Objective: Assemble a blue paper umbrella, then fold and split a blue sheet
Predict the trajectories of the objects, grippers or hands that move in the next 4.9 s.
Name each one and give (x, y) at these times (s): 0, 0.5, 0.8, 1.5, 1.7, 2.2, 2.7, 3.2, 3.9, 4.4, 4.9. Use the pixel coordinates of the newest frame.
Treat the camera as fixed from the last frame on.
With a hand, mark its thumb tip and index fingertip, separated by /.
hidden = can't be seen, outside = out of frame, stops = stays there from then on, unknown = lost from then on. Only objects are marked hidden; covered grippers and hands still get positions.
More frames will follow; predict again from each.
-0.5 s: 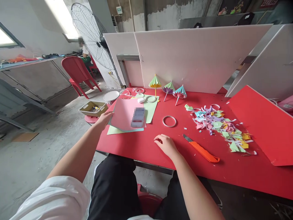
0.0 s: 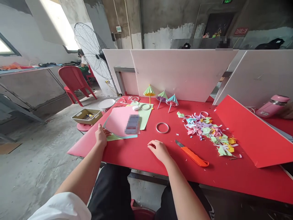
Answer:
blue paper sheet: (125, 137) (124, 138) (124, 138) (126, 138) (125, 139) (126, 138) (126, 138) (125, 138) (126, 138) (100, 139) (100, 139)
right hand: (150, 146)/(148, 147) (150, 146)/(148, 148) (150, 147)/(148, 149) (148, 147)/(146, 149) (147, 147)/(146, 149) (146, 147)/(145, 149) (146, 148)/(145, 149) (146, 147)/(145, 149) (146, 148)/(144, 150) (146, 148)/(144, 150) (147, 127)/(146, 124)

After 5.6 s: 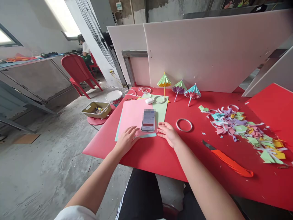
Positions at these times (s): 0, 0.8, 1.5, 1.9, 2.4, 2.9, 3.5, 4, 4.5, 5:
left hand: (140, 137)/(141, 129) (148, 133)/(147, 121) (150, 133)/(149, 122) (150, 132)/(150, 123) (151, 131)/(149, 121) (151, 131)/(148, 120) (156, 121)/(158, 123) (155, 121)/(155, 122) (153, 130)/(154, 128) (148, 128)/(149, 125)
right hand: (160, 125)/(159, 124) (158, 122)/(158, 122) (156, 121)/(156, 120) (155, 127)/(153, 121) (154, 125)/(155, 120) (169, 117)/(169, 117) (167, 117)/(167, 116) (162, 121)/(161, 118) (162, 122)/(159, 120) (150, 134)/(148, 132)

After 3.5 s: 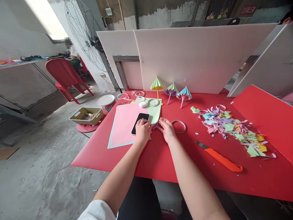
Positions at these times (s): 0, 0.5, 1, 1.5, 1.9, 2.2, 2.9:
pink paper sheet: (128, 123) (128, 123) (128, 123) (128, 124) (127, 123) (127, 124) (123, 120)
blue paper sheet: (110, 145) (110, 145) (110, 145) (110, 145) (110, 145) (110, 145) (137, 131)
left hand: (151, 125)/(152, 126) (149, 125)/(150, 126) (148, 134)/(149, 132) (143, 132)/(144, 129) (140, 136)/(140, 124) (139, 135)/(140, 123) (131, 126)/(132, 117)
right hand: (161, 120)/(161, 119) (156, 124)/(156, 121) (156, 125)/(154, 124) (145, 138)/(143, 137) (145, 140)/(143, 136) (144, 142)/(145, 136) (146, 139)/(146, 137)

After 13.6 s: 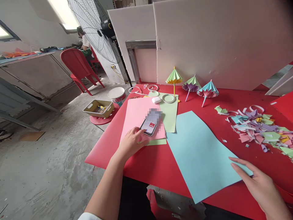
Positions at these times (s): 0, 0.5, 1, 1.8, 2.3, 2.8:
left hand: (147, 140)/(147, 130) (154, 138)/(153, 130) (155, 137)/(153, 128) (160, 121)/(152, 110) (157, 132)/(152, 123) (150, 132)/(145, 123)

